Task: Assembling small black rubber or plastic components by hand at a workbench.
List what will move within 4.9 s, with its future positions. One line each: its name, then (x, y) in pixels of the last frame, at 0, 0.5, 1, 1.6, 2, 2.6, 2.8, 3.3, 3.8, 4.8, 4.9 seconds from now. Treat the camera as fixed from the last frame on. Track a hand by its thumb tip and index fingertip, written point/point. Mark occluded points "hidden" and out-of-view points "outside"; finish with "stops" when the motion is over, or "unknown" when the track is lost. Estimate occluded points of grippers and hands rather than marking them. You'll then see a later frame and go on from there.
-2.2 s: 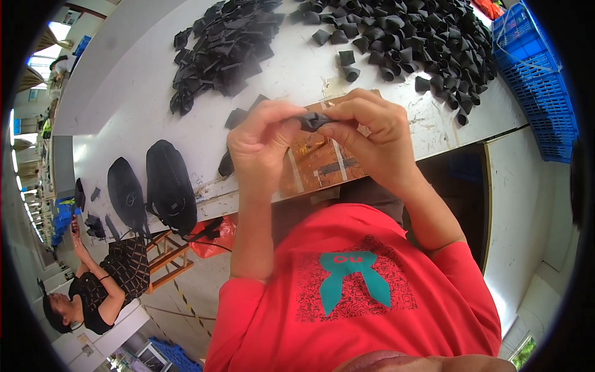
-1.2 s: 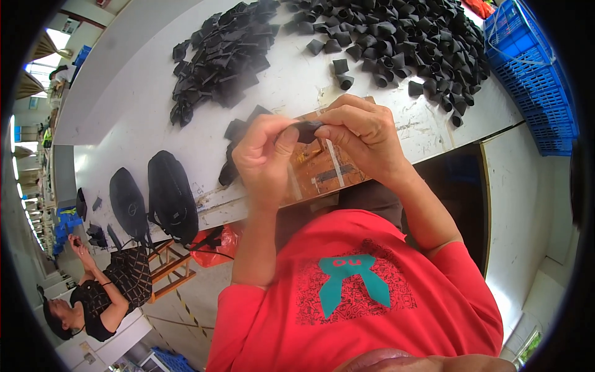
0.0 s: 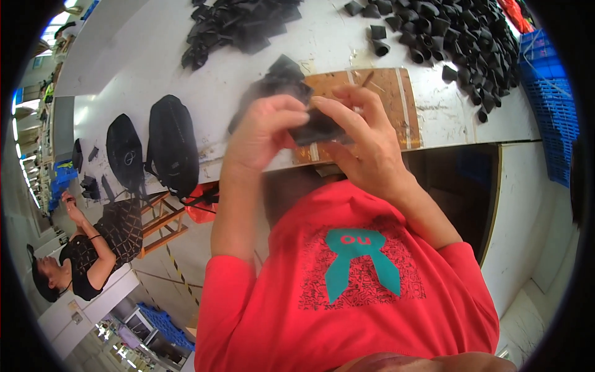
small black fabric sleeve: (316, 126) (354, 117) (349, 110) (360, 105) (359, 90) (352, 88) (349, 86) hidden hidden hidden hidden
small black fabric sleeve: hidden hidden hidden hidden hidden hidden hidden (285, 71) (294, 69) (345, 121) (348, 109)
left hand: (298, 108)/(301, 108) (341, 126)/(340, 121) (344, 119)/(335, 106) (337, 96)/(346, 74) (352, 80)/(345, 52) (335, 91)/(338, 73) (343, 88)/(339, 77) (271, 61)/(260, 59) (275, 69)/(280, 68) (334, 114)/(334, 112) (339, 116)/(338, 117)
right hand: (334, 135)/(330, 115) (357, 137)/(367, 124) (363, 120)/(365, 112) (372, 75)/(374, 104) (376, 77)/(372, 75) (363, 93)/(370, 87) (361, 93)/(370, 90) (406, 64)/(388, 68) (333, 129)/(334, 124) (349, 135)/(360, 123) (348, 135)/(362, 116)

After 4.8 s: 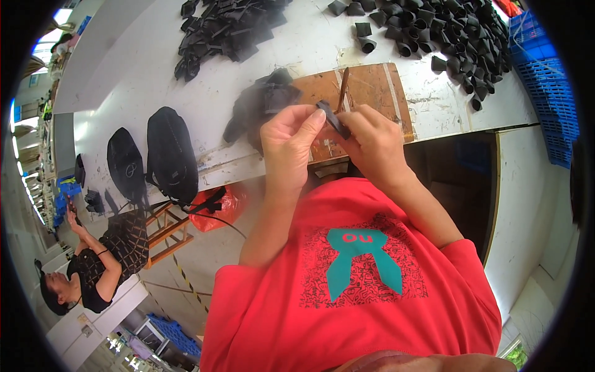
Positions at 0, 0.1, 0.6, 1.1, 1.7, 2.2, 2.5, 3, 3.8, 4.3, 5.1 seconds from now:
small black fabric sleeve: (333, 120) (334, 108) (344, 120) (338, 84) (325, 77) (336, 86) (346, 79) (333, 81) (359, 107) (360, 121) hidden
left hand: (321, 114)/(321, 112) (325, 116)/(325, 117) (330, 117)/(325, 105) (316, 84)/(326, 66) (299, 73)/(305, 66) (312, 82)/(309, 71) (344, 85)/(341, 74) (337, 84)/(336, 77) (349, 121)/(341, 112) (360, 136)/(354, 132) (295, 150)/(284, 136)
right hand: (338, 133)/(348, 121) (336, 134)/(348, 113) (352, 113)/(350, 113) (347, 64)/(347, 88) (337, 94)/(346, 70) (349, 88)/(349, 78) (349, 84)/(344, 78) (351, 89)/(353, 82) (379, 113)/(375, 122) (380, 120)/(380, 115) (306, 133)/(299, 133)

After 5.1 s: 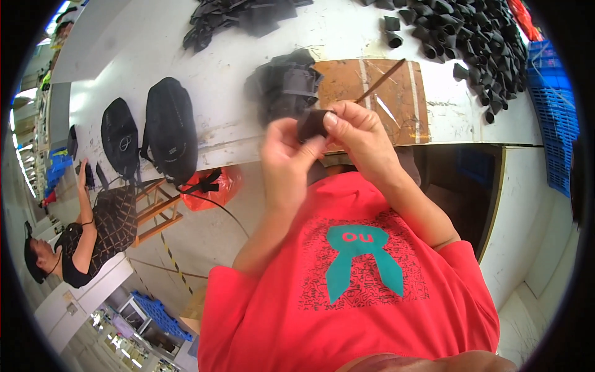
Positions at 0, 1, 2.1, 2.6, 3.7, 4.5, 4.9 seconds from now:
small black fabric sleeve: (313, 125) (366, 127) (381, 81) (369, 67) hidden hidden hidden
small black fabric sleeve: hidden hidden hidden hidden hidden (357, 102) (368, 113)
left hand: (314, 136)/(302, 120) (364, 126)/(363, 127) (363, 71)/(357, 47) (341, 64)/(350, 52) (306, 95)/(309, 81) (353, 113)/(350, 112) (359, 114)/(358, 107)
right hand: (330, 119)/(322, 118) (373, 132)/(377, 124) (389, 60)/(379, 78) (383, 85)/(393, 67) (430, 69)/(410, 73) (369, 120)/(376, 111) (376, 115)/(375, 113)

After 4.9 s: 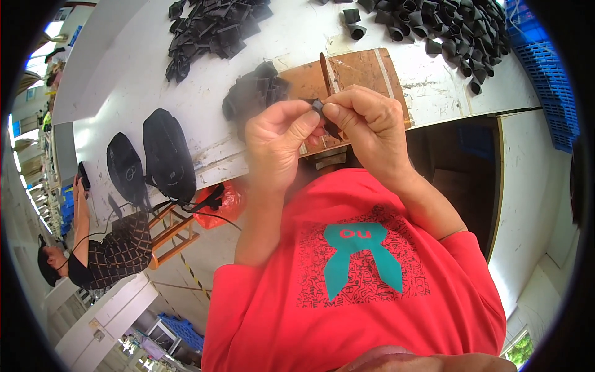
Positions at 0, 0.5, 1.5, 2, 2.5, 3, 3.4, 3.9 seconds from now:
small black fabric sleeve: (322, 112) (310, 101) (327, 79) (300, 66) (305, 70) (307, 69) hidden hidden
left hand: (311, 115)/(312, 107) (311, 109)/(303, 104) (310, 67)/(297, 45) (268, 77)/(272, 61) (298, 72)/(294, 63) (308, 66)/(306, 60) (293, 84)/(284, 82) (288, 80)/(286, 82)
right hand: (329, 112)/(329, 110) (330, 104)/(329, 98) (329, 58)/(332, 64) (318, 78)/(325, 67) (328, 72)/(333, 66) (324, 73)/(334, 70) (368, 51)/(355, 61) (331, 109)/(335, 109)

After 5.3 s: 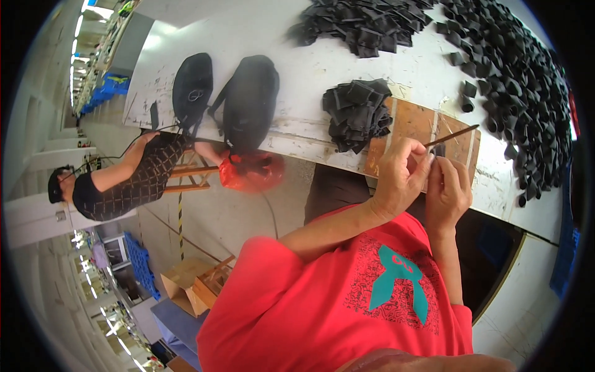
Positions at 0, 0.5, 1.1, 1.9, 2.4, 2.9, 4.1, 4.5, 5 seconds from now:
small black fabric sleeve: (438, 152) (441, 148) (447, 162) (454, 135) (459, 129) (450, 122) (452, 125) (470, 150) (517, 131)
left hand: (429, 156)/(425, 153) (431, 151)/(430, 154) (441, 159)/(442, 152) (441, 126)/(444, 117) (450, 112)/(455, 104) (433, 107)/(438, 100) (449, 120)/(449, 115) (460, 163)/(459, 142) (377, 112)/(374, 108)
right hand: (438, 164)/(440, 160) (438, 159)/(438, 154) (461, 165)/(454, 159) (466, 120)/(454, 136) (465, 137)/(473, 128) (467, 129)/(460, 122) (464, 133)/(469, 133) (481, 164)/(471, 167) (510, 146)/(500, 147)

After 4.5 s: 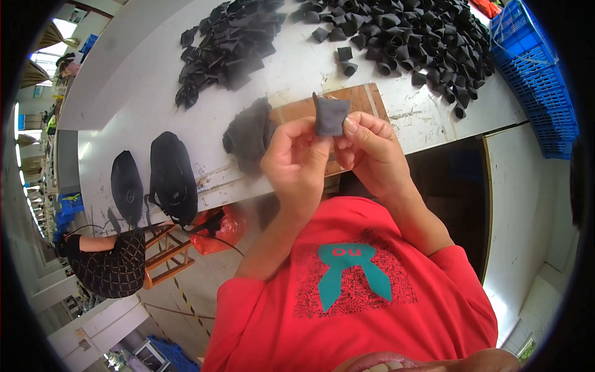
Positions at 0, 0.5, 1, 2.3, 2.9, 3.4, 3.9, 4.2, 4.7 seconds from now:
small black fabric sleeve: (331, 116) (392, 58) hidden hidden hidden hidden hidden hidden hidden
small black fabric sleeve: hidden hidden hidden (314, 146) (316, 146) (316, 118) (294, 100) (304, 113) (400, 2)
left hand: (327, 134)/(314, 118) (260, 133)/(257, 131) (241, 123)/(241, 120) (312, 154)/(308, 156) (310, 146)/(306, 135) (298, 112)/(301, 100) (271, 102)/(275, 93) (279, 115)/(281, 110) (255, 119)/(254, 116)
right hand: (352, 119)/(343, 129) (394, 76)/(385, 85) (337, 152)/(336, 146) (321, 159)/(327, 149) (333, 132)/(333, 145) (319, 95)/(321, 114) (313, 116)/(319, 95) (325, 113)/(323, 101) (391, 44)/(377, 43)

